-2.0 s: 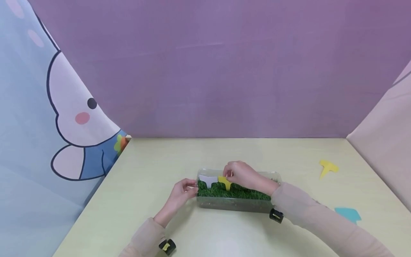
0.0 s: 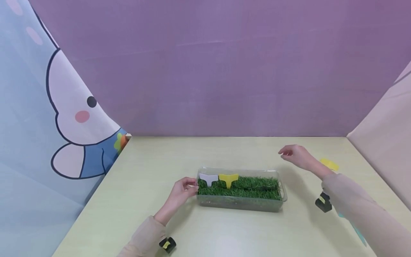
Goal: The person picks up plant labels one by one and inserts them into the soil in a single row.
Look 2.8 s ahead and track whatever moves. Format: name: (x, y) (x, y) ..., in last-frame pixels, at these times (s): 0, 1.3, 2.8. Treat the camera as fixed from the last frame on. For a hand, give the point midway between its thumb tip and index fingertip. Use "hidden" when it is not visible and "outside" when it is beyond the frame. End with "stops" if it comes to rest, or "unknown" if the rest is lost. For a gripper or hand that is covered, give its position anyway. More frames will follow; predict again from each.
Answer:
right hand: (280, 155) (309, 161) unknown

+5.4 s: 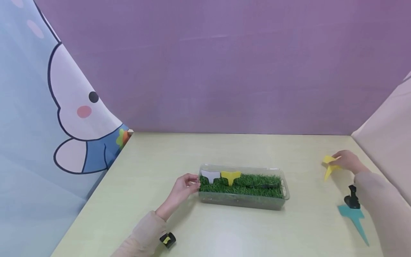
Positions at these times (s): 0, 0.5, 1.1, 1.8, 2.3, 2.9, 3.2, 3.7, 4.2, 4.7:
yellow T-shaped plant label: hidden hidden (328, 161) (320, 157) (311, 152) (300, 147) (294, 146) (283, 150) (272, 157) (262, 166)

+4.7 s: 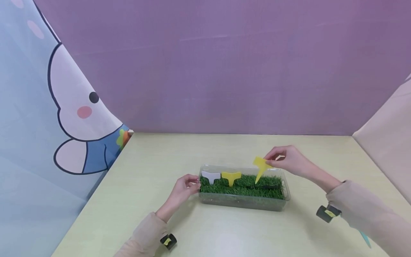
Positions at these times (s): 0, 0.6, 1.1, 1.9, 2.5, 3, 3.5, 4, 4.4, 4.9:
yellow T-shaped plant label: (263, 166) (257, 172) (254, 175) (252, 177) stops
right hand: (265, 162) (258, 171) (256, 175) (253, 175) (253, 176) (251, 176) (252, 177) (250, 177) (253, 176) (269, 175)

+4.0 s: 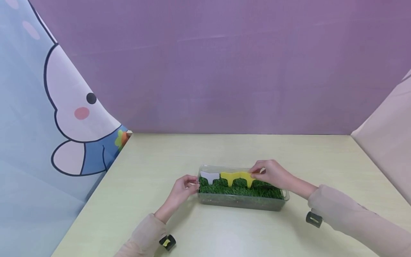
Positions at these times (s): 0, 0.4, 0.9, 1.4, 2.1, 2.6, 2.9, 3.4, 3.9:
right hand: (249, 177) (253, 176) (268, 175) (300, 178) (333, 194) (342, 202) (345, 205) (348, 210) (347, 211)

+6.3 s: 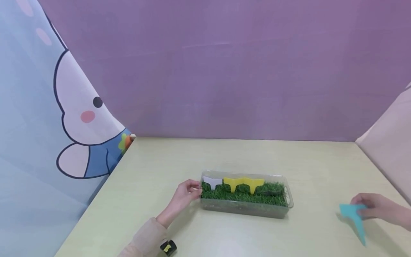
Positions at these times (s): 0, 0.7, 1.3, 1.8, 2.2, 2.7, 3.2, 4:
teal T-shaped plant label: hidden (336, 192) (322, 171) (306, 168) (293, 170) (282, 175) (277, 180) hidden

